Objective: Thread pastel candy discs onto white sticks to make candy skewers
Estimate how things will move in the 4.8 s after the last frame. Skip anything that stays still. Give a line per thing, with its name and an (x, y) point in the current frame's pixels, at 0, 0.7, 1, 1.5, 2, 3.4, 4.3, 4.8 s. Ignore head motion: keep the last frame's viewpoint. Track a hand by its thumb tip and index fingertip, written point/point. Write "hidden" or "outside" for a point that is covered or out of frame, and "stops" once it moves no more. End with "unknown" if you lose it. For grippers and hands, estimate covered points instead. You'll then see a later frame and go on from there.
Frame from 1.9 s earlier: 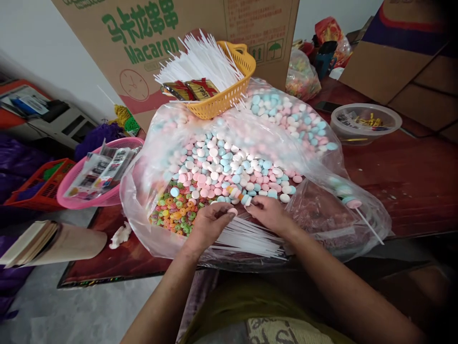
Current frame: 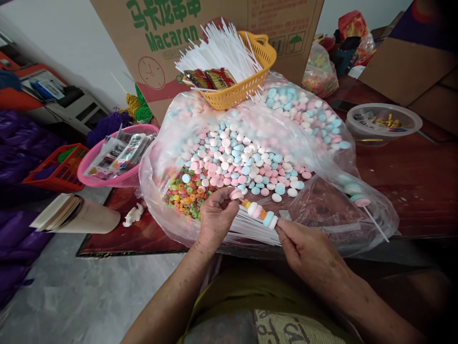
candy skewer with orange rings: (260, 214) (249, 213) (246, 212) (244, 213) hidden (339, 183) stops
candy skewer with orange and red rings: hidden hidden hidden hidden hidden (236, 199) (250, 200) (253, 201)
blue and white candy disc pair: hidden hidden hidden hidden hidden (206, 192) (233, 192) (233, 207)
left hand: (241, 198)/(237, 191) (236, 206)/(238, 198) (232, 190)/(231, 195) (240, 191)/(242, 205) (264, 212)/(260, 201) (210, 192)/(210, 191) (242, 199)/(237, 187) (237, 212)/(238, 202)
right hand: (280, 230)/(277, 239) (268, 232)/(263, 236) (263, 230)/(260, 236) (257, 231)/(248, 231) unknown

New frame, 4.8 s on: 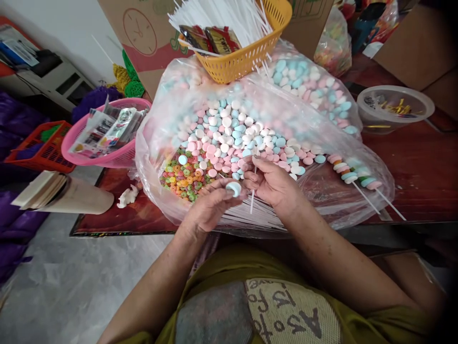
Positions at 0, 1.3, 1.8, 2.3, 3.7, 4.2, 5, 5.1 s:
candy skewer with orange and red rings: (254, 183) (259, 201) (257, 199) (245, 201) (237, 203) (240, 203) (271, 173) (271, 165)
blue and white candy disc pair: (233, 189) (241, 189) (247, 191) (246, 202) (238, 203) (242, 203) (273, 175) (272, 168)
orange gummy ring: hidden hidden hidden hidden (232, 201) (235, 199) (268, 170) (270, 159)
left hand: (237, 194)/(238, 184) (238, 197)/(242, 184) (247, 200)/(251, 188) (189, 180)/(190, 176) (196, 178)/(191, 180) (228, 192)/(220, 194) (238, 177)/(237, 172) (247, 172)/(242, 170)
right hand: (249, 157)/(246, 161) (265, 210)/(256, 195) (273, 214)/(267, 217) (256, 208)/(259, 219) (243, 209)/(247, 220) (250, 212)/(248, 220) (267, 185)/(274, 189) (263, 179)/(269, 183)

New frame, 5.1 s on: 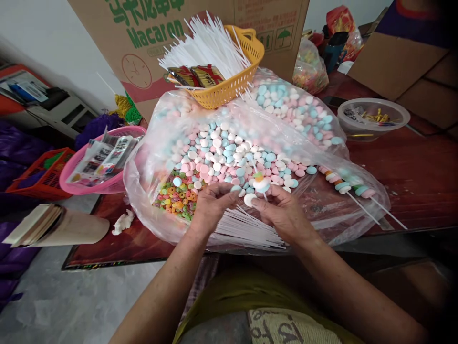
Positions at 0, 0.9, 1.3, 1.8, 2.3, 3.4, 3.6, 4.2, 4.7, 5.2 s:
candy skewer with orange and red rings: (260, 183) (248, 191) (248, 217) (243, 220) (236, 211) (226, 215) (218, 220) (226, 212) (225, 214) (226, 217)
blue and white candy disc pair: (262, 186) (250, 194) (251, 218) (245, 222) (241, 215) (231, 221) (224, 226) (231, 217) (231, 219) (232, 222)
blue and white candy disc pair: (235, 189) (225, 196) (223, 197) (226, 204) (229, 207) (220, 211) (211, 217) (219, 208) (218, 210) (219, 213)
orange gummy ring: (259, 178) (245, 186) (243, 213) (237, 216) hidden (226, 216) (218, 222) (226, 213) (225, 215) (225, 218)
left hand: (238, 192)/(234, 189) (230, 198)/(227, 193) (224, 203)/(222, 194) (225, 210)/(226, 201) (225, 215)/(222, 198) (191, 197)/(191, 196) (194, 193)/(193, 194) (204, 201)/(201, 200) (201, 205)/(199, 205) (205, 208)/(204, 202)
right hand: (254, 199)/(261, 201) (252, 210)/(254, 220) (260, 231)/(261, 241) (264, 238)/(256, 239) (251, 226)/(250, 236) (232, 230)/(245, 243) (231, 233)/(242, 244) (238, 225)/(246, 236) (241, 228)/(247, 240) (242, 232)/(245, 242)

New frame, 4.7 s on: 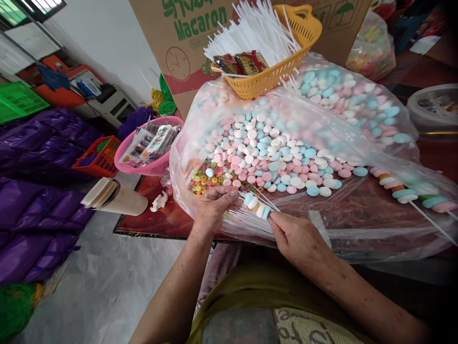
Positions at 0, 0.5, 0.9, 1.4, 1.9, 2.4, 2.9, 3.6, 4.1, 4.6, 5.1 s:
candy skewer with orange and red rings: (257, 205) (258, 209) (260, 207) (275, 204) (271, 211) (283, 211) (281, 165) (291, 171) (292, 167) (281, 206) (277, 205)
blue and white candy disc pair: (263, 211) (264, 215) (267, 213) (279, 211) (276, 218) (285, 218) (284, 171) (294, 182) (292, 176) (287, 213) (282, 212)
blue and white candy disc pair: (250, 201) (251, 203) (254, 202) (268, 199) (264, 207) (276, 204) (277, 161) (287, 163) (290, 157) (273, 199) (271, 198)
pink and white candy disc pair: hidden hidden hidden hidden hidden hidden hidden (273, 187) (277, 189) (254, 180) (259, 185)
orange gummy ring: (257, 206) (257, 209) (260, 208) (274, 205) (269, 212) (281, 211) (284, 197) (290, 173) (291, 168) (281, 206) (277, 206)
left hand: (237, 193)/(232, 192) (240, 197)/(238, 190) (249, 199)/(250, 196) (251, 206)/(252, 208) (254, 202)/(250, 200) (276, 192)/(277, 193) (271, 179)/(271, 179) (280, 190)/(277, 185) (284, 198)/(277, 183) (260, 183)/(252, 173) (256, 195)/(256, 180)
right hand: (274, 221)/(280, 234) (275, 226)/(277, 237) (272, 223)/(277, 236) (287, 223)/(293, 236) (286, 230)/(288, 241) (291, 228)/(297, 243) (286, 178)/(288, 183) (284, 197)/(291, 203) (283, 186)/(287, 194) (295, 227)/(301, 243) (290, 224)/(297, 241)

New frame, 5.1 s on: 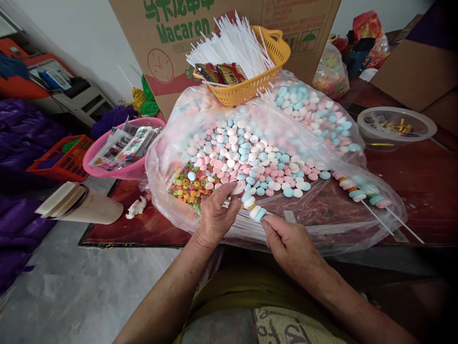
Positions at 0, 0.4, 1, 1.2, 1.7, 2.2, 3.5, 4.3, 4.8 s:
candy skewer with orange and red rings: (253, 206) (248, 204) (246, 201) (269, 197) (349, 180) hidden (348, 186) stops
candy skewer with green rings: (373, 194) (373, 194) (373, 194) (373, 194) (373, 194) (377, 175) (373, 186) stops
white stick: hidden hidden hidden hidden hidden hidden hidden (255, 203) (272, 190)
blue and white candy disc pair: (258, 213) (251, 210) (246, 209) (277, 206) hidden hidden hidden hidden hidden
blue and white candy disc pair: (248, 201) (244, 199) (240, 197) (266, 196) hidden hidden hidden hidden hidden
pink and white candy disc pair: (238, 188) (239, 189) (252, 189) (256, 189) hidden hidden hidden hidden hidden
left hand: (235, 198)/(235, 184) (235, 199)/(237, 188) (241, 179)/(245, 191) (248, 176)/(253, 177) (267, 215)/(265, 208) (269, 223)/(269, 221) (251, 205)/(251, 206) (248, 204)/(248, 205) (267, 184)/(264, 187)
right hand: (265, 224)/(271, 239) (256, 220)/(263, 233) (252, 219)/(247, 228) (290, 215)/(285, 224) (352, 190)/(350, 189) (346, 179)/(345, 172) (318, 183)/(318, 190) (267, 206)/(266, 212) (291, 197)/(290, 197)

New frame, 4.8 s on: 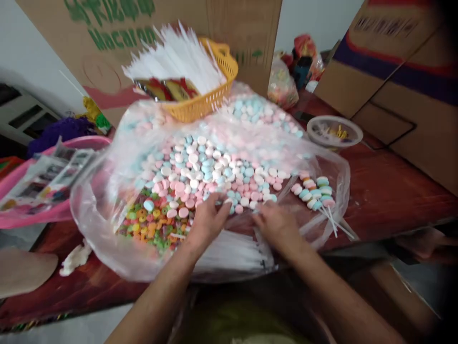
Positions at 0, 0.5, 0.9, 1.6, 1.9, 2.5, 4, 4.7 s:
white stick: (237, 217) (254, 199) (245, 200) (229, 235) (245, 243) (240, 207) (227, 240) (237, 242)
blue and white candy disc pair: hidden (231, 213) (226, 218) (201, 218) (202, 220) (209, 226) (212, 228) (232, 241)
left hand: (233, 210)/(231, 213) (237, 211)/(234, 209) (231, 231)/(228, 216) (208, 224)/(201, 213) (209, 225)/(202, 215) (216, 232)/(210, 223) (213, 238)/(213, 225) (228, 249)/(233, 237)
right hand: (259, 218)/(258, 217) (244, 214)/(238, 213) (231, 218)/(232, 217) (230, 243)/(224, 242) (235, 233)/(232, 232) (239, 216)/(232, 215) (247, 255)/(232, 236) (247, 246)/(243, 252)

